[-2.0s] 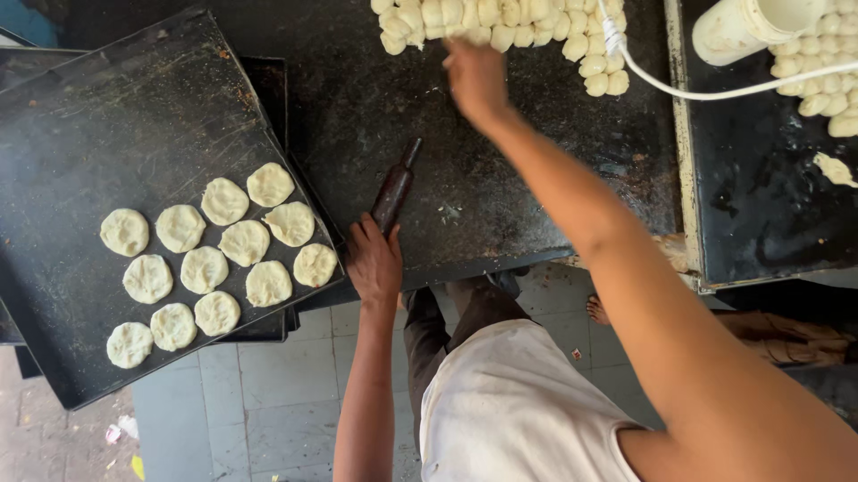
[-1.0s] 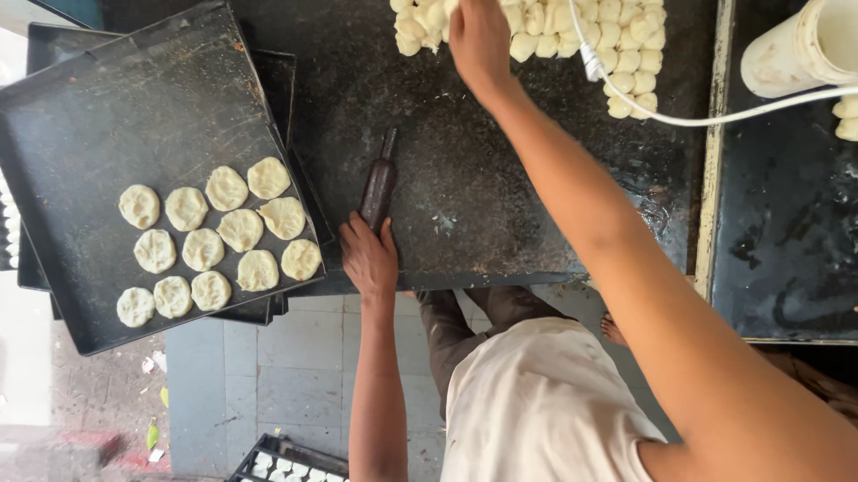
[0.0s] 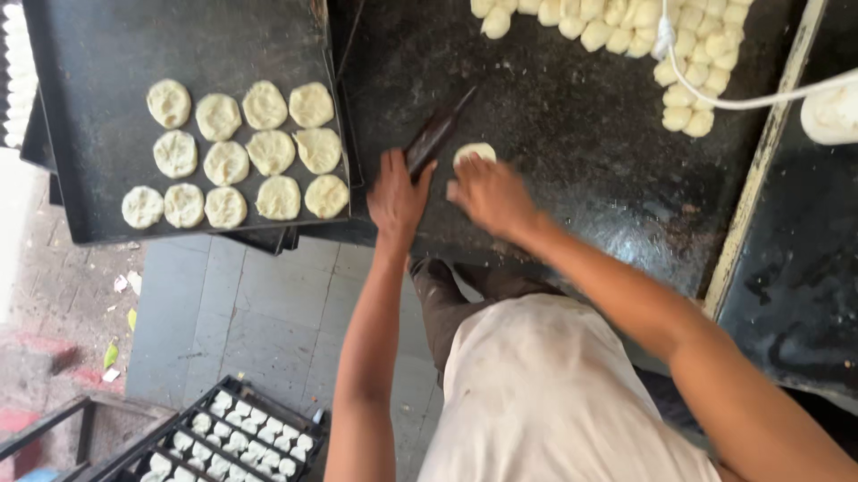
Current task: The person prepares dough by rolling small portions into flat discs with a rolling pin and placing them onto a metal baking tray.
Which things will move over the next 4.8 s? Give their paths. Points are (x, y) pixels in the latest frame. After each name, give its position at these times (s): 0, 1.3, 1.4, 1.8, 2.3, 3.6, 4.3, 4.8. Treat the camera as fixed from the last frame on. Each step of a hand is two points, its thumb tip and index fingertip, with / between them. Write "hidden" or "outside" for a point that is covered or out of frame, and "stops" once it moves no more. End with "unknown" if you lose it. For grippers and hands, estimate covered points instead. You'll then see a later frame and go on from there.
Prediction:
dark wooden rolling pin: (432, 138) (443, 156) (443, 161) (450, 169) (443, 169) (483, 164) (467, 159) (455, 156)
small pale dough piece: (475, 158) (109, 225) (73, 238) (104, 241) stops
small pale dough piece: hidden hidden hidden hidden (508, 28) (500, 175) (388, 203) (134, 186)
left hand: (432, 165)/(400, 154) (423, 197)/(401, 178) (434, 197)/(409, 176) (440, 213)/(428, 196) (444, 193)/(413, 183) (480, 179)/(446, 156) (423, 193)/(411, 182) (439, 201)/(420, 173)
right hand: (454, 186)/(461, 154) (116, 236)/(112, 238) (70, 254)/(60, 261) (284, 137)/(285, 138) (506, 48)/(505, 33) (511, 117)/(510, 113) (380, 201)/(375, 191) (129, 164)/(102, 174)

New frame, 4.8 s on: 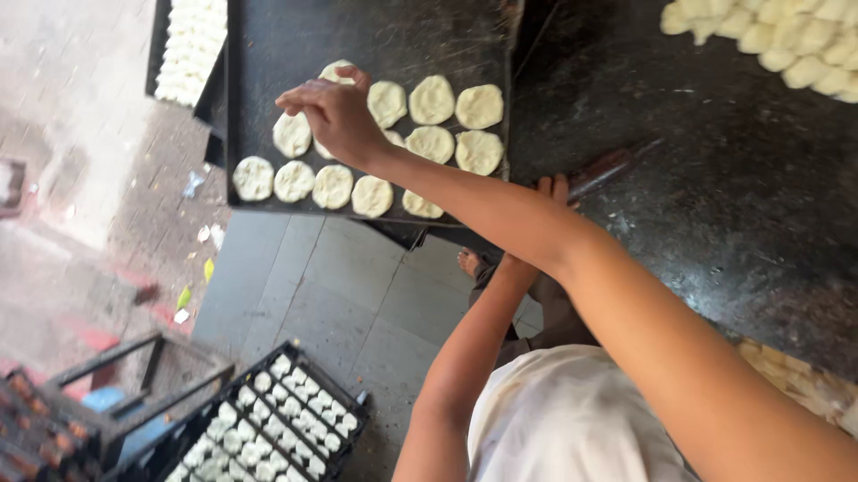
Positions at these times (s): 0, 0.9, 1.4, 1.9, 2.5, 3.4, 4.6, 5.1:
dark wooden rolling pin: (599, 170) (572, 168) (574, 164) (594, 188) (561, 173) (588, 192) (587, 177) (590, 192)
small pale dough piece: hidden (646, 159) (610, 185) (631, 203) (612, 197) (269, 142) stops
small pale dough piece: hidden hidden hidden hidden hidden hidden (670, 157) (658, 223)
left hand: (568, 212)/(556, 180) (564, 194)/(539, 176) (566, 194)/(541, 175) (582, 204)/(554, 183) (551, 205)/(530, 189) (556, 221)/(545, 196) (579, 206)/(555, 185) (588, 215)/(560, 200)
right hand: (315, 110)/(291, 114) (665, 172)/(654, 150) (624, 177)/(606, 166) (647, 177)/(650, 156) (620, 188)/(628, 174) (298, 85)/(272, 91) (659, 181)/(661, 156) (612, 267)/(642, 216)

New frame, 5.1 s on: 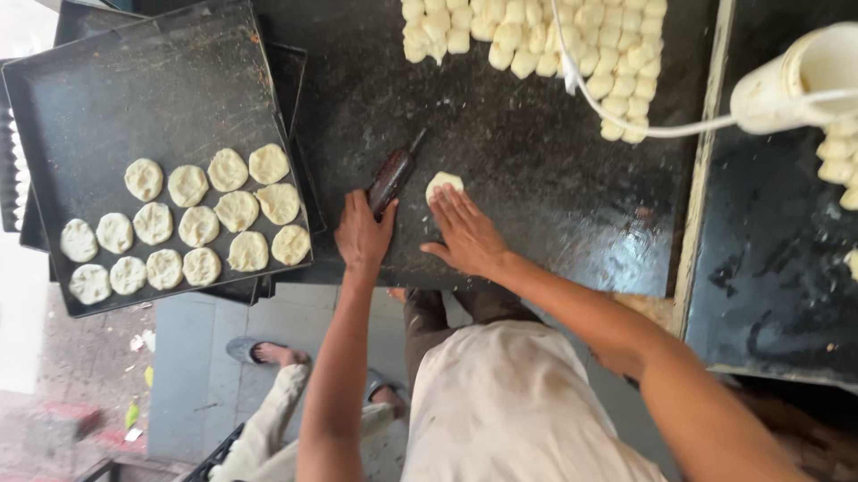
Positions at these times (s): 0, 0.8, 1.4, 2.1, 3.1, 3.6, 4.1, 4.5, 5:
dark wooden rolling pin: (390, 179) (368, 178) (386, 181) (378, 183) (381, 181) (405, 177) (368, 194) (385, 193) (404, 192)
small pale dough piece: (444, 189) (424, 183) (50, 193) (80, 204) stops
small pale dough piece: hidden hidden hidden outside (438, 189) (425, 196) (408, 204) (1, 261) (42, 222)
left hand: (396, 202)/(367, 196) (374, 203)/(344, 203) (380, 216)/(353, 203) (375, 208)/(347, 198) (384, 206)/(354, 197) (406, 202)/(370, 182) (371, 224)/(343, 217) (387, 232)/(370, 213) (388, 237)/(373, 219)
right hand: (426, 243)/(432, 187) (411, 185)/(412, 169) (65, 201)/(30, 206) (423, 21)/outside (418, 235)/(424, 187) (436, 145)/(435, 140) (390, 209)/(389, 200) (35, 261)/(23, 253) (256, 164)/(230, 156)

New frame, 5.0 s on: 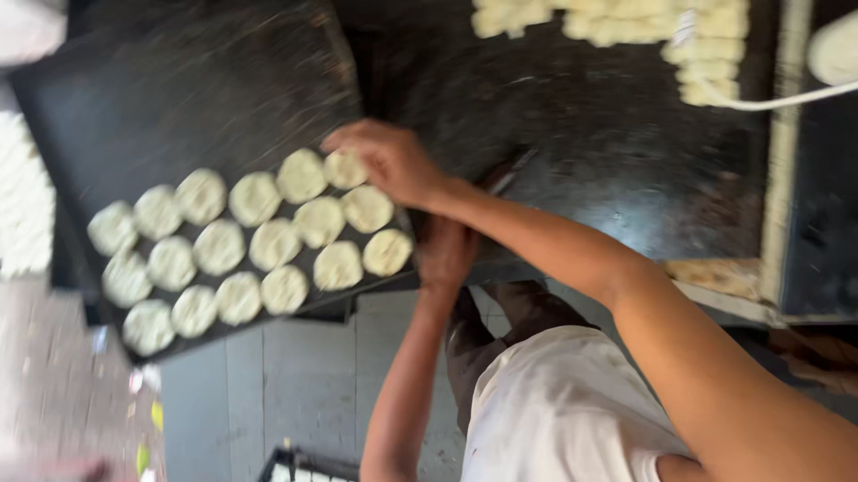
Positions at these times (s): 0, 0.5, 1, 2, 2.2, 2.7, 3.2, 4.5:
dark wooden rolling pin: (493, 179) (496, 147) (497, 149) (499, 173) (489, 170) (485, 178) (481, 185) (488, 163)
small pale dough piece: hidden (521, 76) (529, 109) (544, 173) (536, 186) (340, 113) (338, 125) (338, 125)
left hand: (477, 227)/(460, 209) (498, 177)/(467, 169) (497, 182)/(468, 169) (501, 198)/(473, 186) (491, 198)/(462, 188) (483, 206)/(459, 188) (482, 205)/(456, 186) (496, 191)/(464, 181)
right hand: (358, 155)/(336, 147) (532, 93)/(522, 74) (535, 165)/(522, 149) (565, 158)/(575, 135) (533, 185)/(535, 175) (354, 141)/(348, 136) (435, 70)/(428, 59) (528, 188)/(528, 160)

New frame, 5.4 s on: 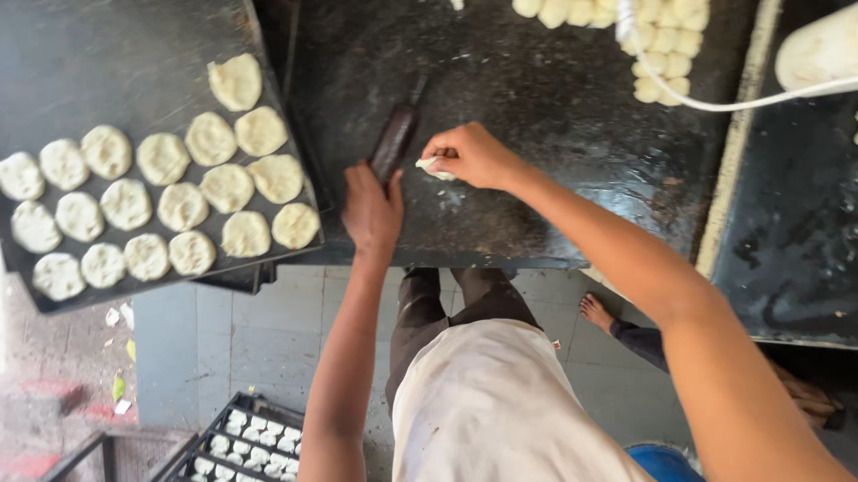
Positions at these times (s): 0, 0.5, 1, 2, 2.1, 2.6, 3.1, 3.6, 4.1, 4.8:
dark wooden rolling pin: (393, 142) (412, 134) (403, 139) (403, 141) (416, 127) (442, 177) (433, 162) (426, 150) (431, 149) (419, 137)
small pale dough piece: (436, 166) (187, 87) (197, 92) stops
small pale dough piece: hidden hidden outside (465, 144) (458, 143) (457, 151) (347, 186) (164, 111) stops
small pale dough piece: hidden hidden hidden hidden hidden hidden hidden hidden outside (473, 134)
left hand: (399, 172)/(368, 163) (401, 188)/(387, 174) (395, 170)/(368, 150) (410, 163)/(378, 151) (418, 149)/(383, 142) (426, 196)/(408, 163) (398, 177)/(378, 163) (412, 190)/(397, 165) (425, 177)/(398, 158) (423, 167)/(389, 156)
right hand: (428, 162)/(422, 153) (191, 88)/(160, 83) outside (426, 201)/(443, 146) (457, 147)/(461, 108) (485, 131)/(489, 107) (340, 189)/(337, 175) (227, 131)/(224, 117) (552, 1)/outside (468, 171)/(466, 125)

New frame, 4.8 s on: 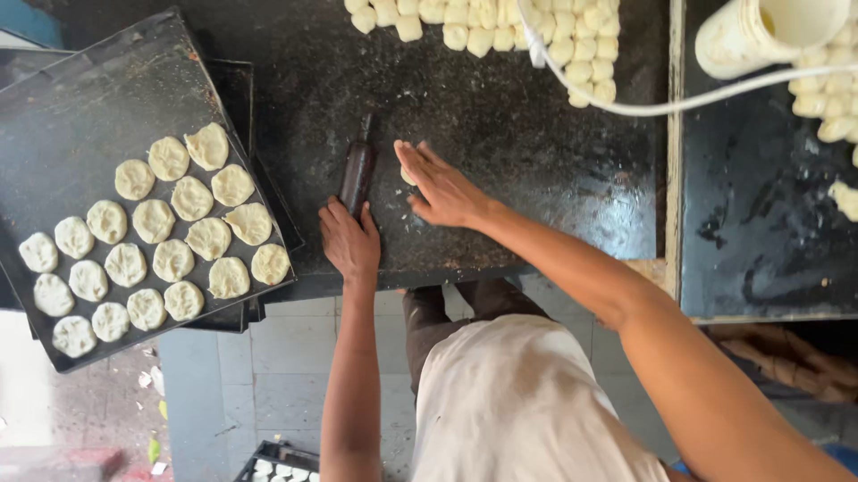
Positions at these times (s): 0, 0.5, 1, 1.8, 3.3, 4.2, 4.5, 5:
dark wooden rolling pin: (357, 175) (403, 187) (362, 194) (386, 176) (405, 190) (363, 201) (395, 176) (373, 178)
small pale dough piece: (406, 163) (421, 189) (408, 193) (174, 119) stops
small pale dough piece: hidden hidden hidden hidden (422, 202) (265, 176) (142, 57) (138, 69)
left hand: (366, 201)/(333, 197) (403, 208)/(366, 192) (371, 219)/(342, 215) (371, 219)/(352, 208) (401, 210)/(367, 194) (368, 216)/(337, 203) (377, 223)/(356, 203) (370, 201)/(340, 189)
right hand: (408, 198)/(397, 157) (420, 142)/(418, 136) (411, 186)/(413, 172) (292, 149)/(283, 151) (428, 162)/(434, 164) (253, 167)/(254, 162) (154, 75)/(122, 59) (381, 42)/(379, 27)

